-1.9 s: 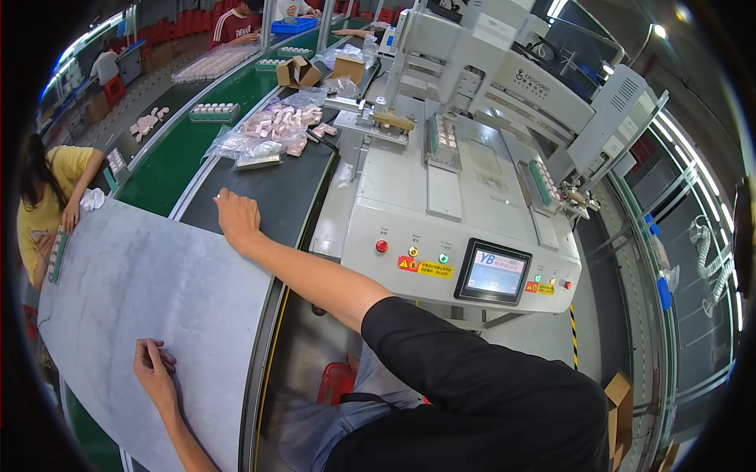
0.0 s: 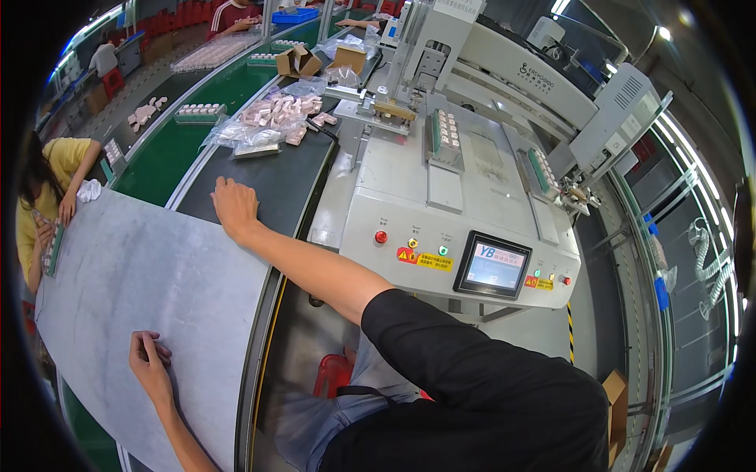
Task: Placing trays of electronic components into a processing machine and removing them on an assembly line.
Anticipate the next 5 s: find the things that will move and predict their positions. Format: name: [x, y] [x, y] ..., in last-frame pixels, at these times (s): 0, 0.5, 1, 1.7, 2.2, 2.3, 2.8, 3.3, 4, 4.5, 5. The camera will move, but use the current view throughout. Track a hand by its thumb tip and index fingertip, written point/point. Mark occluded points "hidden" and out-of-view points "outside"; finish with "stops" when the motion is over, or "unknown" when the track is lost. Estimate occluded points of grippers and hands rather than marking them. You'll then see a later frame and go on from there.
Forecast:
small metal bar: [235, 198] [235, 199] [236, 198] [239, 197] [237, 198] [237, 198] [238, 192] [240, 198] [245, 186] stops
right hand: [216, 192]/[221, 191] [213, 193]/[221, 193] [215, 191]/[225, 192] [217, 190]/[227, 193] [216, 194]/[222, 188] [215, 195]/[222, 188] [225, 192]/[223, 182] [226, 199]/[226, 192] [237, 188]/[231, 178] [238, 183]/[240, 178] [240, 182]/[242, 177]

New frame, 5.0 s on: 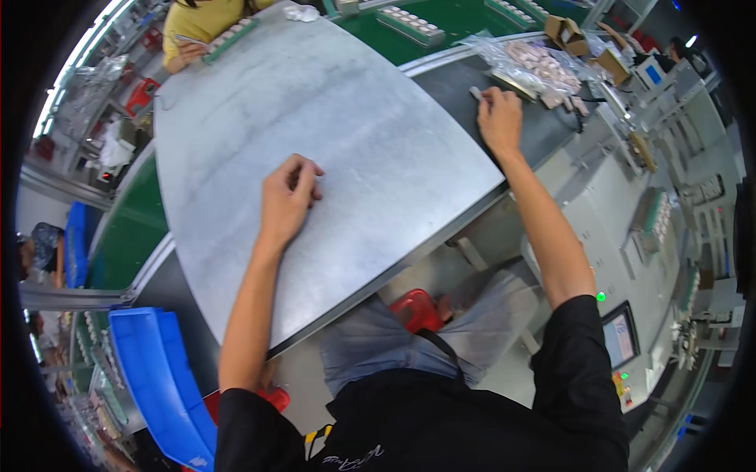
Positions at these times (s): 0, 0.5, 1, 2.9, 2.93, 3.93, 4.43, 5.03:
green tray of components: [653, 219] [653, 219] [653, 219] [614, 290] [609, 288] [136, 229] [140, 217] [124, 244]
green tray of components: [229, 39] [229, 39] [229, 39] [229, 39] [229, 39] [229, 39] [229, 39] [219, 115]
left hand: [311, 166]/[317, 177] [309, 165]/[316, 177] [303, 163]/[310, 174] [402, 206]/[405, 207] [428, 226]/[433, 217] [159, 214]/[159, 220] [153, 205]/[147, 220] [205, 130]/[184, 130]
right hand: [483, 99]/[487, 96] [488, 100]/[490, 99] [545, 155]/[559, 145] [621, 342]/[616, 310] [616, 341]/[610, 306] [336, 203]/[332, 190] [351, 189]/[347, 182] [354, 188]/[348, 182]

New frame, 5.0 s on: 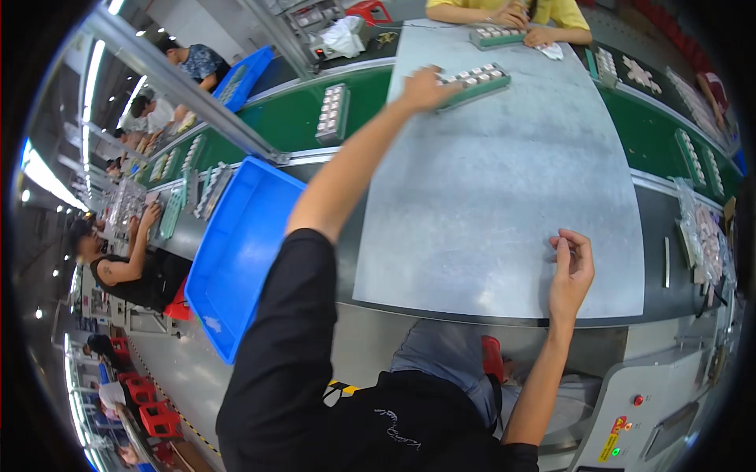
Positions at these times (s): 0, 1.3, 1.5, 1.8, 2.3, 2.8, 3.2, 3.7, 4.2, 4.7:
green tray of components: [470, 86] [560, 234] [568, 279] [580, 368] [652, 465] [666, 445] [667, 440] [677, 431] [683, 425] [683, 425]
left hand: [458, 90]/[435, 73] [532, 148]/[530, 165] [533, 146]/[535, 163] [506, 143]/[505, 156] [508, 136]/[510, 152] [508, 137]/[507, 152] [499, 131]/[501, 145] [496, 127]/[496, 142] [496, 125]/[494, 139] [491, 121]/[489, 133]
right hand: [564, 242]/[561, 233] [556, 266]/[587, 236] [560, 316]/[592, 284] [578, 403]/[591, 371] unknown

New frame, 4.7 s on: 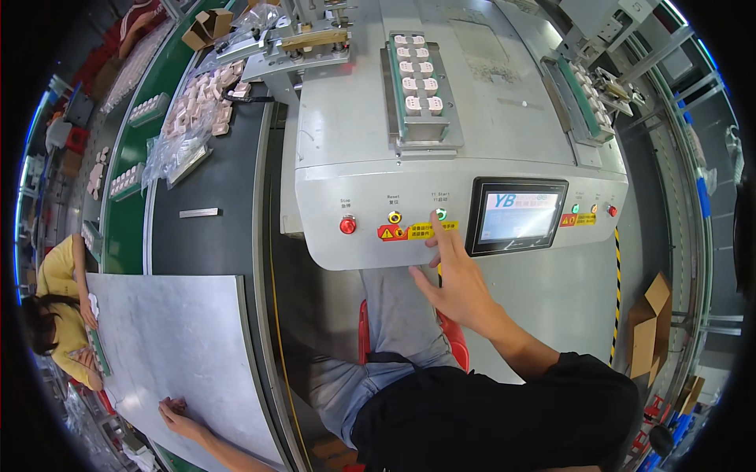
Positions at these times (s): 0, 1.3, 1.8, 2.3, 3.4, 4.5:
green tray of components: [149, 110] [149, 110] [149, 110] hidden [131, 152] [128, 181]
left hand: [159, 403]/[168, 397] [142, 374]/[148, 368] [146, 359]/[155, 355] [149, 364]/[157, 361] [151, 365]/[161, 366] [151, 358]/[161, 362]
right hand: [417, 271]/[437, 216] [352, 393]/[316, 403] outside outside [143, 155]/[138, 134] [125, 199]/[138, 176]

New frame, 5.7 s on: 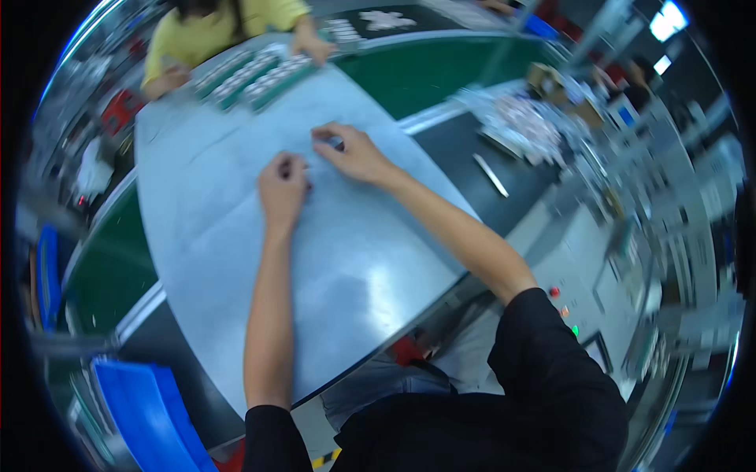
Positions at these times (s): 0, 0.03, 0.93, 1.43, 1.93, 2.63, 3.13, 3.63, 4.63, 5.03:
green tray of components: [645, 344] [645, 344] [645, 344] [645, 344] [646, 346] [647, 343] [647, 344] [644, 331] [301, 186] [278, 216]
left hand: [298, 158]/[302, 170] [293, 159]/[298, 171] [278, 151]/[279, 164] [274, 149]/[276, 158] [281, 149]/[282, 159] [281, 153]/[283, 165] [285, 153]/[287, 164] [295, 163]/[297, 170] [207, 163]/[228, 162] [185, 182]/[210, 179]
right hand: [315, 150]/[315, 134] [328, 152]/[326, 141] [470, 349]/[507, 336] [493, 363]/[502, 348] [643, 346]/[654, 357] [637, 345]/[646, 357] [638, 345]/[646, 359] [653, 335]/[641, 331] [312, 223]/[330, 174] [293, 160]/[296, 177]

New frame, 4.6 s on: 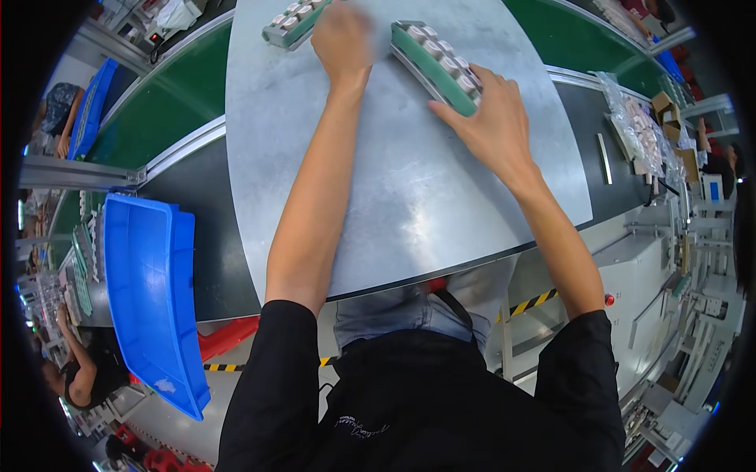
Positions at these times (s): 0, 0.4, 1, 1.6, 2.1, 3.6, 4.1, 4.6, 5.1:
green tray of components: [437, 68] [399, 87] [396, 87] [373, 62] [242, 101] [170, 97] stops
green tray of components: [295, 20] [295, 20] [295, 20] [295, 20] [295, 20] [307, 11] [342, 83] [385, 153] [392, 145]
left hand: [342, 5]/[363, 16] [305, 17]/[331, 26] [421, 64]/[359, 33] [357, 90]/[334, 39] [240, 130]/[213, 103] [318, 31]/[283, 15] [356, 116]/[314, 103] [372, 194]/[367, 179] [374, 194]/[368, 182]
right hand: [439, 106]/[475, 70] [445, 39]/[433, 59] [448, 47]/[435, 63] [471, 45]/[460, 52] [464, 51]/[455, 58] [470, 52]/[466, 57] [459, 50]/[454, 54] [450, 52]/[445, 55] [424, 54]/[420, 52]

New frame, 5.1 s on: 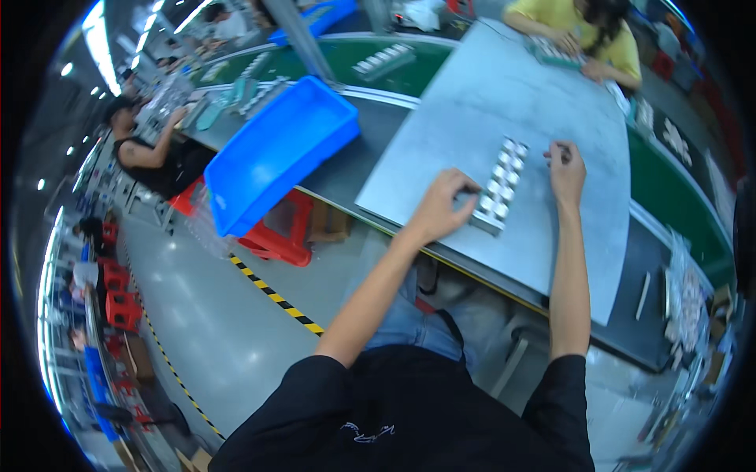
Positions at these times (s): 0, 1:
green tray of components: [501, 184] [501, 224]
left hand: [473, 198]/[474, 190] [513, 112]/[518, 116]
right hand: [552, 144]/[552, 143] [526, 150]/[533, 143]

